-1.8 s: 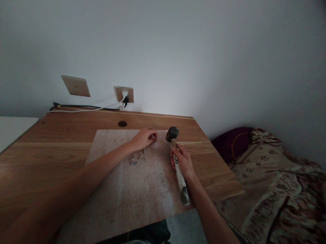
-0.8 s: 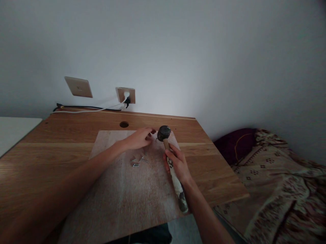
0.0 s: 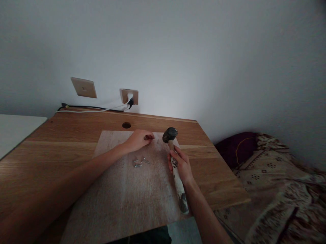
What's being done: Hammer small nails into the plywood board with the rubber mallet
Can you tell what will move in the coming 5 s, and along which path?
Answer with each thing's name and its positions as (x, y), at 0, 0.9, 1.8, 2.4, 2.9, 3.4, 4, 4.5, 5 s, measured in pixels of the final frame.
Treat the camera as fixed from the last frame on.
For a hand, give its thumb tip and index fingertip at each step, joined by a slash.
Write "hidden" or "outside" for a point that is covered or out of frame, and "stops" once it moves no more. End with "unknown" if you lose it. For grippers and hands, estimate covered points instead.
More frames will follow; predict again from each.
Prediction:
rubber mallet with black head and worn white handle: (175, 165) (166, 165) (169, 164) (169, 164) (169, 165) (168, 165) (166, 163) (156, 166) (157, 165)
left hand: (150, 140)/(154, 140) (150, 141)/(154, 135) (145, 152)/(146, 151) (145, 137)/(149, 140) (144, 139)/(148, 140) (143, 140)/(147, 141) (144, 141)/(148, 137) (144, 141)/(148, 132) (139, 139)/(144, 133)
right hand: (169, 150)/(169, 154) (159, 150)/(159, 152) (162, 149)/(163, 154) (163, 149)/(163, 155) (163, 149)/(163, 154) (162, 150)/(162, 153) (158, 148)/(158, 151) (149, 151)/(148, 151) (149, 151)/(148, 152)

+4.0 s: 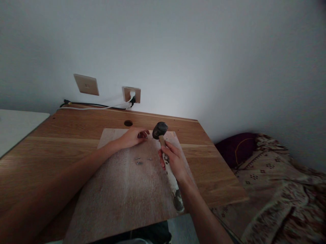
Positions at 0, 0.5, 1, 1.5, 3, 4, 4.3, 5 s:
rubber mallet with black head and worn white handle: (167, 161) (158, 164) (158, 163) (163, 164) (151, 163) (163, 158) stops
left hand: (145, 139)/(149, 136) (145, 140)/(150, 131) (141, 138)/(145, 132) (138, 154)/(139, 157) (139, 140)/(142, 131) (145, 151)/(150, 155) (151, 159)/(154, 162) (133, 137)/(135, 138)
right hand: (160, 146)/(160, 150) (151, 149)/(150, 149) (151, 149)/(150, 150) (156, 147)/(157, 150) (143, 148)/(143, 148) (158, 143)/(158, 147) stops

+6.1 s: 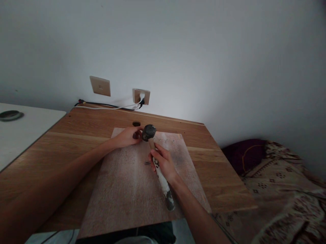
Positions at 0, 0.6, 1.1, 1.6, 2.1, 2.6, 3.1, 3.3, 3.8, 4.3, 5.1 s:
rubber mallet with black head and worn white handle: (157, 163) (155, 165) (164, 162) (165, 162) (163, 162) (162, 162) (161, 161) (155, 157) (149, 161) (149, 161) (163, 155)
left hand: (140, 140)/(145, 134) (141, 139)/(145, 134) (144, 147)/(143, 144) (142, 156)/(143, 158) (132, 138)/(132, 142) (133, 139)/(132, 143) (137, 139)/(139, 140) (135, 139)/(140, 137) (137, 140)/(142, 128) (136, 140)/(142, 131) (131, 140)/(132, 142)
right hand: (150, 150)/(150, 151) (148, 151)/(147, 152) (158, 147)/(157, 148) (159, 146)/(158, 147) (159, 147)/(158, 150) (158, 147)/(157, 149) (154, 146)/(153, 149) (148, 143)/(147, 145) (142, 147)/(140, 147) (142, 148)/(141, 148) (162, 140)/(160, 144)

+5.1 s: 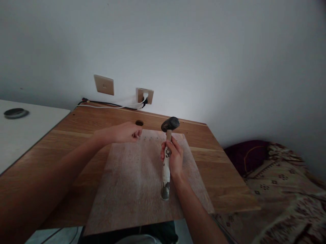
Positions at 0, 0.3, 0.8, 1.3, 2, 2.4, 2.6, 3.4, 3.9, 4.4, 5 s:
rubber mallet with black head and worn white handle: (167, 155) (165, 155) (162, 156) (148, 159) (146, 162) (150, 160) (168, 166) (211, 171) stops
plywood board: (149, 176) (149, 176) (149, 176) (149, 176) (149, 176) (149, 176) (149, 176) (154, 172) (201, 169) (202, 169) (155, 171)
left hand: (135, 140)/(136, 141) (130, 137)/(131, 141) (131, 138)/(133, 141) (133, 139)/(139, 135) (132, 139)/(139, 134) (132, 139)/(139, 134) (131, 137)/(137, 129) (119, 156)/(128, 136) (173, 151)/(176, 145) (181, 166)/(181, 163) (124, 157)/(125, 152)
right hand: (166, 140)/(165, 144) (162, 141)/(162, 145) (159, 142)/(158, 146) (141, 146)/(140, 148) (138, 149)/(137, 148) (144, 146)/(143, 144) (167, 148)/(163, 148) (190, 185)/(187, 174) (235, 183)/(229, 174) (247, 190)/(243, 181) (207, 180)/(205, 172)

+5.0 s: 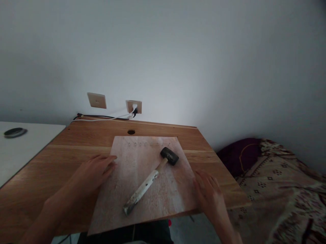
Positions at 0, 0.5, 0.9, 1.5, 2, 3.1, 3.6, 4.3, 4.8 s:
rubber mallet with black head and worn white handle: (155, 175) (163, 175) stops
left hand: (115, 164)/(116, 161) (128, 144)/(132, 145) (131, 132)/(133, 133) (136, 142)/(134, 145) (136, 140)/(134, 144) (140, 134)/(139, 140) (145, 145)/(143, 147) (140, 135)/(143, 135) unknown
right hand: (194, 180)/(192, 172) (178, 160)/(176, 150) (169, 142)/(171, 144) (162, 137)/(165, 141) (164, 131)/(164, 137) (150, 139)/(155, 142) (159, 130)/(161, 136) (139, 133)/(134, 133) (155, 132)/(144, 130)

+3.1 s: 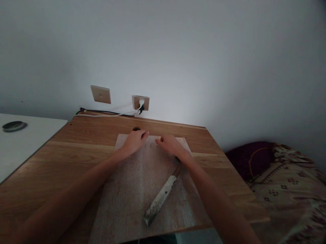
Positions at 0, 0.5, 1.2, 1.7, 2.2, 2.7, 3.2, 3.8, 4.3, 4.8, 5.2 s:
rubber mallet with black head and worn white handle: (172, 180) (172, 180) (172, 180) (172, 180) (172, 180) (172, 180) (172, 180) (172, 180) (172, 180) (174, 186) (200, 194)
plywood board: (152, 182) (152, 182) (152, 182) (152, 182) (152, 182) (154, 178) (123, 176) (74, 173) (139, 180) (155, 182) (155, 182)
bunch of small nails: hidden hidden (149, 143) (152, 149) (155, 155) (157, 160) stops
left hand: (147, 133)/(145, 140) (151, 146)/(149, 147) (148, 134)/(151, 135) unknown
right hand: (158, 140)/(163, 143) (168, 130)/(171, 137) (149, 134)/(142, 133) (166, 133)/(153, 130) unknown

